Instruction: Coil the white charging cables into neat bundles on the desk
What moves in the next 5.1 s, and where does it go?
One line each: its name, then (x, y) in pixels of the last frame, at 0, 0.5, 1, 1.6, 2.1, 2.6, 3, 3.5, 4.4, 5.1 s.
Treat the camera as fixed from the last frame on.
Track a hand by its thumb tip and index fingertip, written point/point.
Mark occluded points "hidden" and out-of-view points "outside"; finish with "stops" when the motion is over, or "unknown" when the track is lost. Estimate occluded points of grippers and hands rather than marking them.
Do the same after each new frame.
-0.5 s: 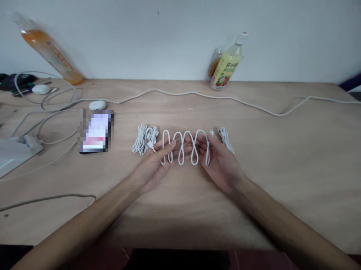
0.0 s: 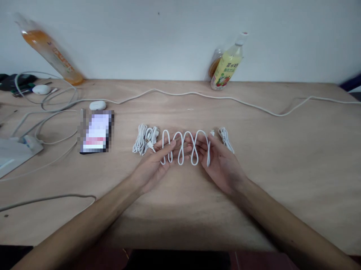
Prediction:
white charging cable: (184, 148) (185, 148) (184, 151) (180, 155) (177, 155) (179, 158) (185, 173) (189, 177) (188, 159) (192, 166)
left hand: (178, 142)/(184, 136) (178, 142)/(184, 136) (183, 144)/(190, 140) (196, 159)/(198, 145) (203, 174)/(196, 166) (200, 174)/(184, 172) (189, 184)/(197, 181) (198, 180)/(203, 173) (191, 155)/(187, 167) (188, 163)/(187, 168)
right hand: (206, 130)/(193, 138) (205, 130)/(192, 139) (199, 136)/(187, 140) (187, 148)/(181, 147) (181, 159)/(177, 151) (183, 163)/(188, 151) (178, 183)/(177, 169) (181, 171)/(180, 180) (194, 155)/(188, 153) (194, 155)/(199, 174)

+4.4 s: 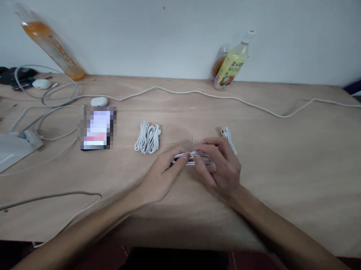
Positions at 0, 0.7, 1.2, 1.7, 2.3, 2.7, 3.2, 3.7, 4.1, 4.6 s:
white charging cable: (191, 158) (194, 165) (188, 158) (193, 167) (189, 170) (193, 171) (193, 165) (187, 165) (194, 174) (191, 171)
left hand: (194, 154)/(190, 166) (191, 162)/(189, 167) (189, 162)/(185, 176) (195, 156)/(185, 180) (203, 160)/(188, 175) (195, 163)/(192, 177) (196, 164)/(193, 165) (192, 161)/(193, 160) (192, 162)/(185, 171) (190, 160)/(185, 169)
right hand: (197, 154)/(191, 152) (197, 154)/(202, 174) (192, 157)/(191, 169) (198, 152)/(197, 172) (194, 156)/(198, 173) (199, 153)/(203, 174) (195, 151)/(203, 170) (189, 148)/(203, 171) (184, 158)/(195, 181) (187, 157)/(196, 176)

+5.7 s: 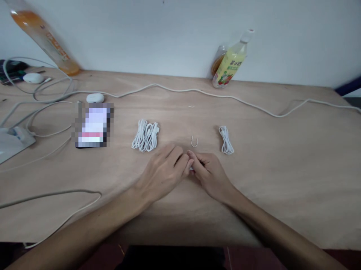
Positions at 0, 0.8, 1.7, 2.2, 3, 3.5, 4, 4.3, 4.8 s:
white charging cable: (191, 169) (190, 168) (185, 162) (182, 159) (190, 159) (190, 160) (191, 161) (191, 161) (190, 157)
left hand: (191, 158)/(185, 165) (189, 159)/(185, 168) (188, 158)/(186, 171) (189, 160)/(190, 155) (193, 163)/(191, 167) (192, 163)/(190, 170) (191, 164)/(190, 170) (191, 163)/(188, 171) (188, 158)/(185, 168)
right hand: (184, 154)/(195, 172) (187, 155)/(198, 173) (185, 157)/(196, 172) (187, 147)/(199, 170) (190, 150)/(202, 168) (191, 150)/(201, 168) (190, 150)/(196, 170) (191, 150)/(193, 169) (192, 149)/(194, 165)

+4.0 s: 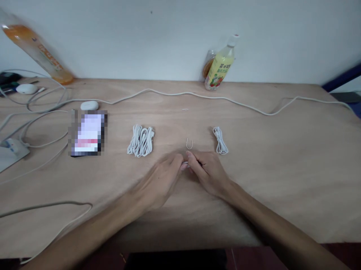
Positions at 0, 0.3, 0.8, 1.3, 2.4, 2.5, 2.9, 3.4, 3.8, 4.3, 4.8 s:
right hand: (184, 153)/(192, 173) (186, 153)/(189, 172) (187, 152)/(190, 167) (188, 154)/(195, 171) (187, 156)/(200, 172) (187, 156)/(195, 171) (187, 157)/(190, 173) (187, 155)/(199, 172) (185, 153)/(196, 170) (186, 153)/(194, 171) (189, 153)/(199, 170)

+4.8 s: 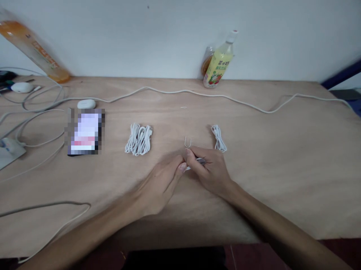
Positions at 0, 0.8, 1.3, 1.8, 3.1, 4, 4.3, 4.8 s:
white charging cable: (189, 167) (189, 165) (190, 165) (189, 165) (188, 172) stops
left hand: (185, 165)/(190, 175) (190, 168)/(182, 169) (187, 165)/(182, 167) (186, 167)/(185, 166) (189, 165)/(190, 182) (191, 165)/(191, 182) (192, 165)/(192, 183) (192, 164)/(187, 182)
right hand: (186, 152)/(198, 169) (185, 150)/(198, 164) (183, 151)/(193, 168) (184, 151)/(195, 167) (187, 154)/(192, 177) (189, 154)/(194, 175) (188, 156)/(196, 176) (188, 155)/(198, 178)

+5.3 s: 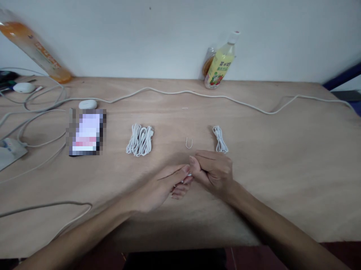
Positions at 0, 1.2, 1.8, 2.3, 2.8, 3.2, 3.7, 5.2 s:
white charging cable: (188, 177) (188, 165) (170, 144) (166, 141) (170, 143) (178, 148) (180, 152) (180, 152)
white twist tie: (189, 144) (189, 144) (186, 143) (181, 143) (178, 149) (175, 147) (177, 150) (176, 150)
right hand: (189, 156)/(199, 180) (194, 148)/(190, 163) (188, 147)/(187, 149) (188, 144)/(188, 149) (185, 150)/(185, 155) (185, 150)/(184, 156) (186, 152)/(186, 154) (182, 157)/(185, 133)

